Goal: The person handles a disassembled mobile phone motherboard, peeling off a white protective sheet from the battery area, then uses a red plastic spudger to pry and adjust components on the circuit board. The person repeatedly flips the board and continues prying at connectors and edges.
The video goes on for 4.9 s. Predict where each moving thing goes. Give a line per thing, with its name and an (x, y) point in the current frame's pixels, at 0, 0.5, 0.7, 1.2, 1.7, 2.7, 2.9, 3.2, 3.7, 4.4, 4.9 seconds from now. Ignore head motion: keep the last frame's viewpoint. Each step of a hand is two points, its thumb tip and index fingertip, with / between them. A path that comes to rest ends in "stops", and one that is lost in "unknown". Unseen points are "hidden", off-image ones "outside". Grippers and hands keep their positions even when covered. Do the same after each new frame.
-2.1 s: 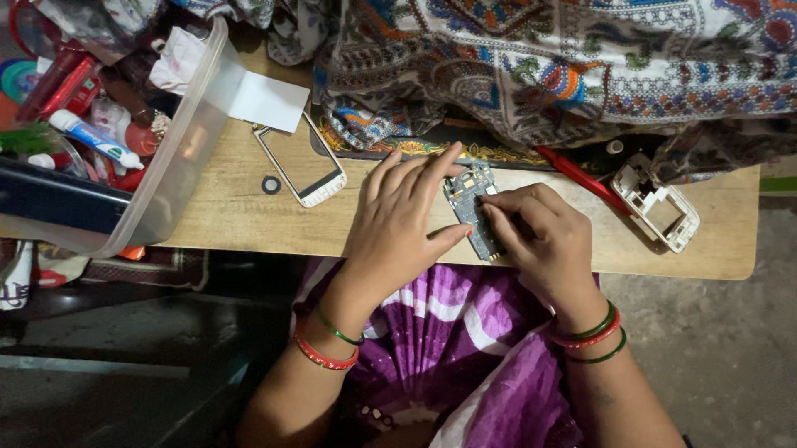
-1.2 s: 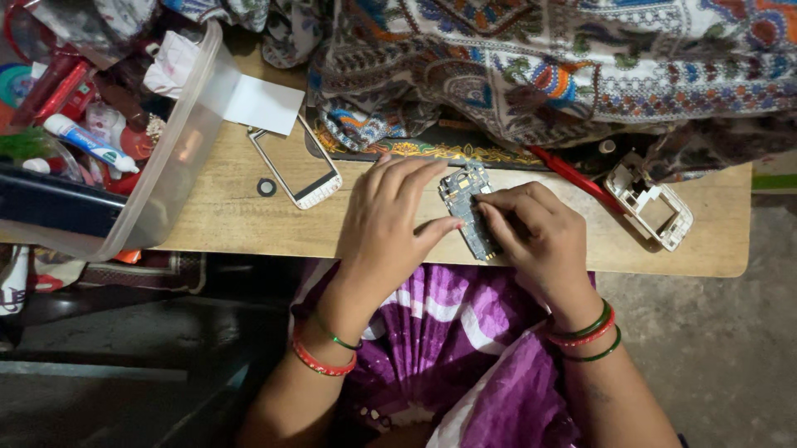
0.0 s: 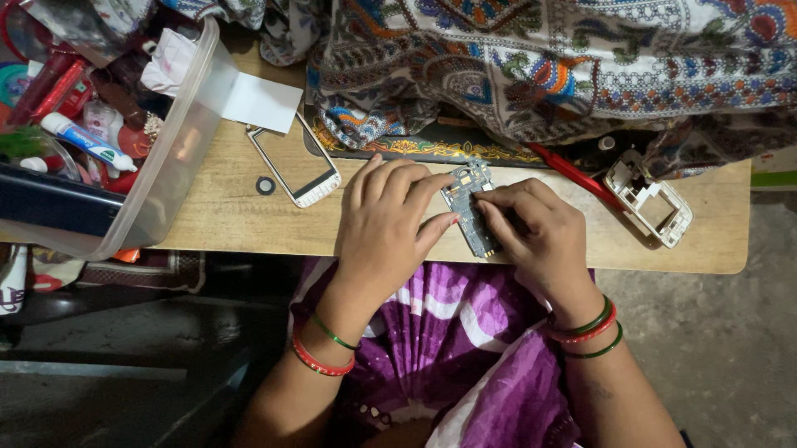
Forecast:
phone circuit board with attached white screen: (474, 208) (476, 208) (475, 208) (476, 217) (473, 212) (465, 185) (464, 185) (464, 184) (465, 186) (465, 182) (467, 188)
left hand: (457, 219)/(446, 176) (458, 219)/(443, 180) (455, 219)/(441, 175) (445, 210)/(434, 196) (444, 218)/(438, 191) (438, 220)/(434, 215) (437, 223)/(433, 212) stops
right hand: (483, 211)/(483, 196) (484, 210)/(484, 197) (485, 210)/(485, 198) (484, 210)/(485, 197) (499, 204)/(501, 192) (480, 205)/(484, 195) stops

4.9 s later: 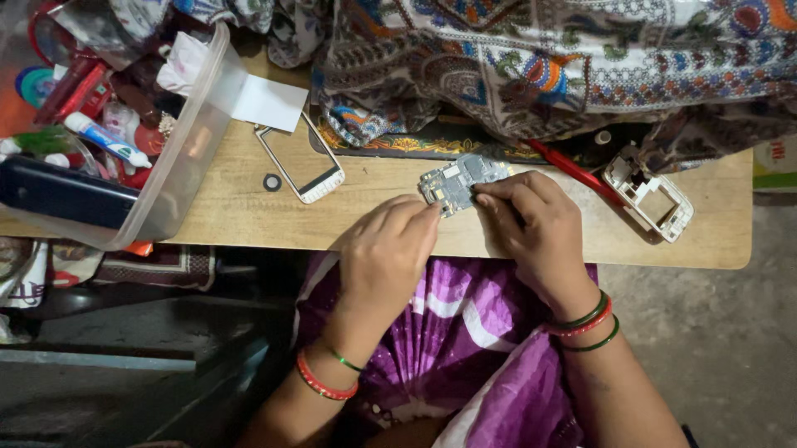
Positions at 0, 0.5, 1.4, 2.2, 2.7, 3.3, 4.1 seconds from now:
right hand: (480, 199)/(484, 189) (467, 230)/(468, 220) (459, 230)/(459, 219) stops

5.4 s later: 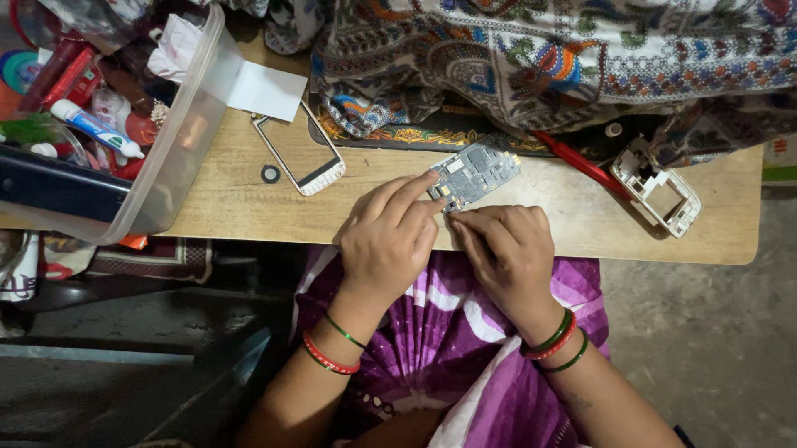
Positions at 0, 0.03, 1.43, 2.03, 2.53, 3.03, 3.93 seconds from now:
phone circuit board with attached white screen: (473, 173) (473, 173) (465, 169) (464, 170) (462, 169) (451, 167) (443, 200)
thin metal needle: hidden hidden hidden hidden (455, 215) (474, 212) hidden
left hand: (429, 213)/(438, 202) (429, 213)/(438, 202) (428, 215)/(440, 203) (425, 212)/(439, 200) (424, 208)/(438, 184) (429, 216)/(443, 204) (425, 142)/(418, 134)
right hand: (456, 227)/(460, 215) (456, 227)/(460, 214) (464, 229)/(463, 218) (462, 228)/(464, 217) (462, 227)/(463, 216) (488, 217)/(489, 206) (503, 196)/(502, 183)

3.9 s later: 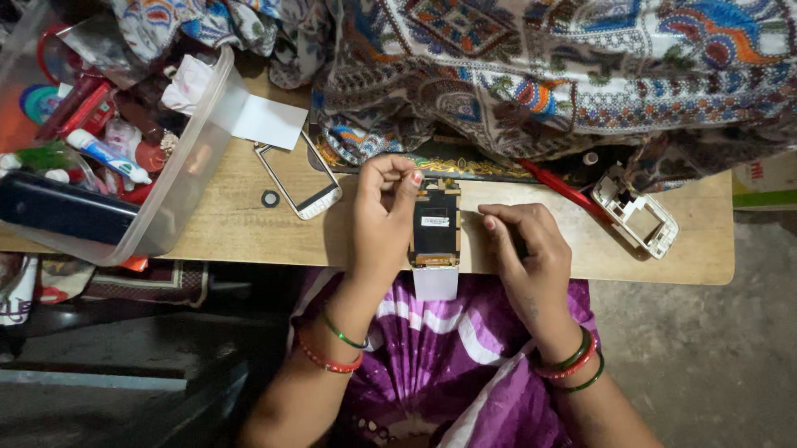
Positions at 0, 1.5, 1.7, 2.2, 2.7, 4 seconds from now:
phone circuit board with attached white screen: (435, 224) (433, 216) (450, 215) (465, 222) stops
left hand: (417, 172)/(411, 165) (405, 169)/(402, 157) (435, 190)/(435, 162) (440, 201)/(452, 164) (441, 200)/(452, 182) (451, 208)/(438, 181)
right hand: (490, 220)/(488, 209) (455, 229)/(455, 211) (474, 233)/(470, 217) (492, 234)/(488, 218) (493, 230)/(487, 213) (486, 242)/(488, 222)

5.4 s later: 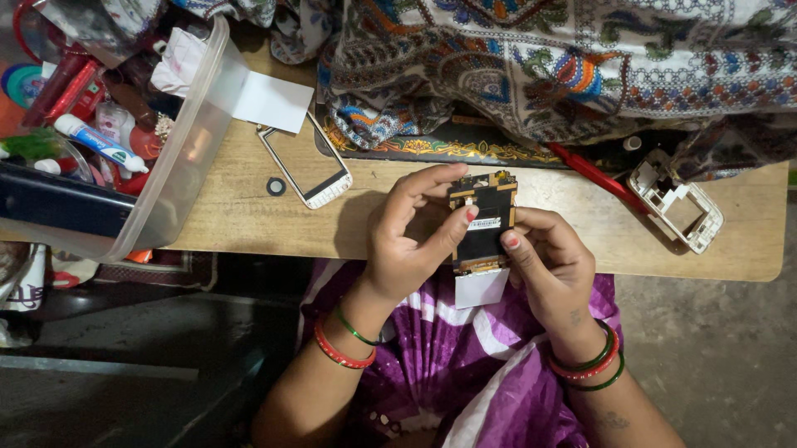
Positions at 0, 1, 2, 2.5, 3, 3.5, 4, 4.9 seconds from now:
phone circuit board with attached white screen: (482, 223) (479, 223) (466, 225) (464, 217) (459, 216) (460, 213) (461, 211) (469, 215)
thin metal needle: (511, 196) (511, 196) (511, 196) (511, 196) (522, 202) (533, 207) (544, 212) (508, 182)
left hand: (471, 213)/(458, 169) (467, 205)/(456, 172) (468, 190)/(476, 177) (466, 186)/(459, 173) (462, 184)/(457, 170) (463, 180)/(458, 171) (468, 177)/(460, 165) (480, 187)/(467, 180)
right hand: (509, 237)/(509, 216) (507, 238)/(506, 214) (501, 237)/(494, 219) (515, 210)/(528, 202) (514, 202)/(531, 195) (543, 197)/(549, 192) (550, 214)/(534, 190) (527, 178)/(518, 169)

